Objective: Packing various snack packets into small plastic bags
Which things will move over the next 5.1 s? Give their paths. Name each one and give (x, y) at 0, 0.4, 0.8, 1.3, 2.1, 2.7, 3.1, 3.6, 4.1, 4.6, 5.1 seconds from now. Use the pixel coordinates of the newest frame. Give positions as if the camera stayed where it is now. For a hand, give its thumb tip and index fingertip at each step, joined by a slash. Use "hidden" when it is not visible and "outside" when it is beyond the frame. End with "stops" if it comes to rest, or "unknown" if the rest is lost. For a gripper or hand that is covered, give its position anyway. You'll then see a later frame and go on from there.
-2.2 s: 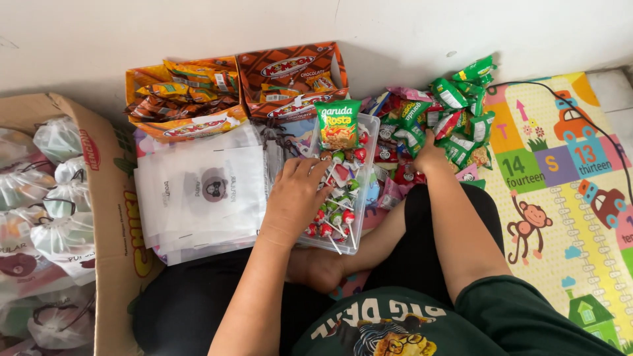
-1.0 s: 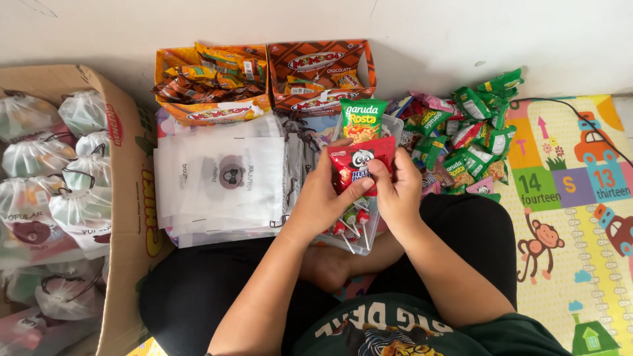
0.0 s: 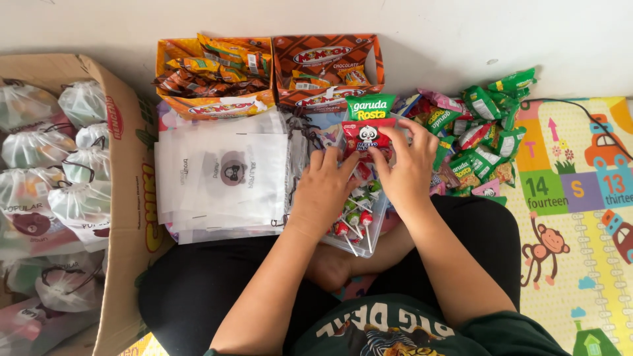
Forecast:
orange Momogi snack packet: hidden hidden (245, 60) (277, 134) (379, 175) (359, 159) (358, 159) hidden hidden hidden hidden
frosted drawstring bag with bear print: (228, 172) (228, 172) (228, 172) (228, 172) (228, 172) (228, 172) (226, 172) (308, 167) (355, 158) (369, 175) (342, 158)
left hand: (358, 182)/(357, 154) (342, 167)/(336, 144) (319, 150)/(316, 133) (244, 123)/(275, 100) (359, 169)/(355, 171) (288, 164)/(270, 147) (284, 164)/(277, 156) (341, 159)/(351, 141) (306, 166)/(304, 154) (294, 139)/(325, 126) (295, 146)/(271, 107)
right hand: (370, 146)/(381, 128) (326, 89)/(325, 79) (250, 69)/(253, 70) (315, 177)/(310, 161) (375, 182)/(380, 153) (364, 161)/(372, 154) (364, 162)/(372, 154) (345, 172)/(356, 144) (409, 157)/(412, 138) (423, 173)/(426, 192) (402, 153)/(413, 131)

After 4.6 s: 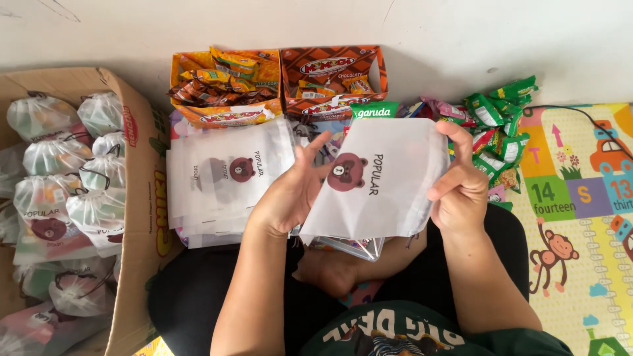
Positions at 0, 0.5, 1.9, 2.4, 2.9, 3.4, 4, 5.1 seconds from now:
green Garuda Rosta snack packet: (375, 112) (375, 112) (375, 112) (368, 116) (402, 119) (376, 165) (348, 152) (346, 149)
frosted drawstring bag with bear print: (374, 179) (347, 164) (294, 163) (301, 171) (301, 183) (302, 169) (309, 159) (361, 164)
left hand: (300, 145)/(330, 132) (302, 151)/(278, 114) (325, 166)/(315, 144) (318, 171)/(330, 165) (318, 170)/(324, 155) (327, 173)/(329, 142) (350, 183)/(360, 152) (322, 178)/(313, 136)
right hand: (426, 176)/(430, 195) (405, 158)/(415, 136) (335, 169)/(339, 147) (378, 116)/(380, 105) (404, 123)/(419, 108) (400, 161)/(405, 144) (371, 172)/(369, 164) (393, 179)/(390, 175)

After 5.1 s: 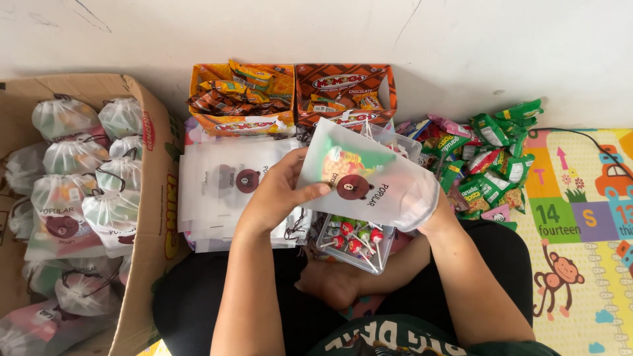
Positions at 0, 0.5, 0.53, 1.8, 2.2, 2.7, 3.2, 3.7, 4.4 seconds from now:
green Garuda Rosta snack packet: (354, 163) (345, 173) (346, 173) (303, 142) (328, 146) (341, 151) (350, 157) (353, 157) (355, 163)
red Hello Panda snack packet: hidden hidden hidden (457, 138) (398, 170) (386, 178) (361, 193) (357, 194) (357, 198)
frosted drawstring bag with bear print: (368, 178) (369, 189) (369, 189) (332, 151) (354, 163) (367, 170) (372, 174) (375, 176) (375, 181)
left hand: (331, 191)/(323, 150) (340, 218)/(340, 181) (341, 217)/(341, 180) (310, 163)/(304, 151) (338, 167)/(329, 153) (347, 187)/(333, 151) (355, 200)/(339, 154) (352, 203)/(343, 160) (357, 209)/(349, 165)
right hand: (398, 195)/(395, 191) (402, 180)/(398, 173) (403, 179)/(399, 173) (481, 159)/(483, 157) (410, 188)/(422, 163) (400, 181)/(407, 165) (390, 193)/(395, 194) (398, 195)/(397, 183) (394, 200)/(390, 198)

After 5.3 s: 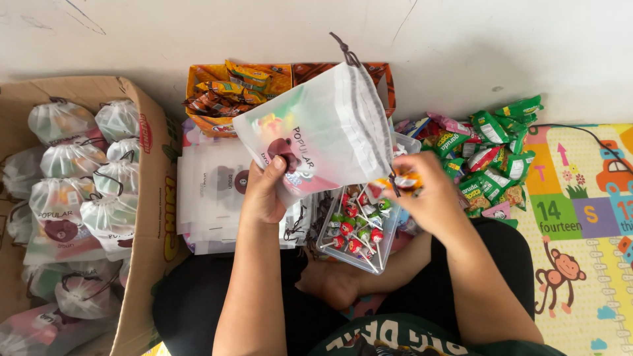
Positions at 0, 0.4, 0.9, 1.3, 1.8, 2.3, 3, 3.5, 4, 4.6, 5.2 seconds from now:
green Garuda Rosta snack packet: (277, 125) (314, 136) (304, 133) (332, 145) (346, 153) (359, 164) (315, 130) (362, 148) (370, 162) (362, 174) (353, 186)
red Hello Panda snack packet: (302, 174) (326, 179) (318, 182) (341, 189) (343, 196) (341, 196) (346, 174) (407, 182) (418, 188) hidden hidden
orange Momogi snack packet: (398, 183) (449, 163) (443, 173) (418, 177) (400, 187) (374, 178) hidden hidden hidden hidden hidden
frosted drawstring bag with bear print: (315, 133) (341, 154) (331, 154) (354, 167) (369, 177) (380, 191) (354, 134) (403, 145) (416, 151) (378, 196) (371, 187)
left hand: (284, 158)/(286, 151) (316, 173)/(316, 148) (311, 173)/(307, 155) (340, 194)/(331, 155) (344, 198)/(340, 158) (352, 216)/(346, 165) (325, 159)/(326, 137) (399, 196)/(381, 163) (361, 209)/(355, 152) (328, 170)/(352, 156) (280, 160)/(303, 153)
right hand: (382, 193)/(395, 161) (450, 173)/(475, 149) (439, 187)/(458, 192) (417, 184)/(426, 173) (390, 193)/(397, 183) (388, 180)/(390, 175) (466, 159)/(469, 133) (428, 141)/(427, 121) (466, 132)/(455, 129) (472, 189)/(413, 154) (511, 165)/(471, 139)

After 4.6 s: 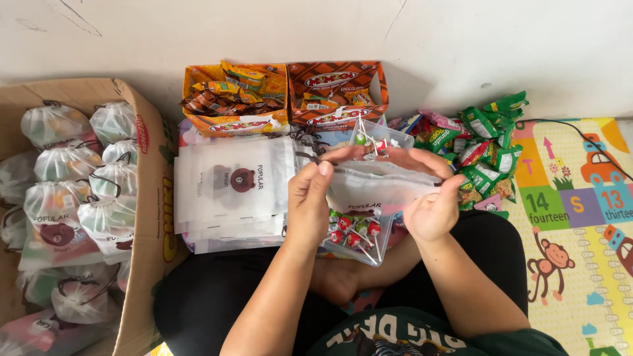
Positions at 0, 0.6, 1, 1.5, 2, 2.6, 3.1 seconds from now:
green Garuda Rosta snack packet: (359, 167) (351, 179) (356, 172) (338, 151) (339, 150) (349, 162) (343, 165)
frosted drawstring bag with bear print: (376, 186) (368, 179) (373, 176) (352, 162) (352, 163) (363, 171) (357, 168)
left hand: (327, 162)/(350, 148) (280, 154)/(302, 147) (377, 219)/(356, 144) (340, 162)/(327, 145) (329, 155)/(324, 144) (330, 168)/(344, 153) (349, 168)/(341, 146)
right hand: (464, 177)/(408, 146) (500, 154)/(462, 130) (399, 165)/(395, 143) (362, 220)/(368, 200) (381, 196)/(381, 191) (381, 217)/(380, 211) (381, 202)/(369, 203)

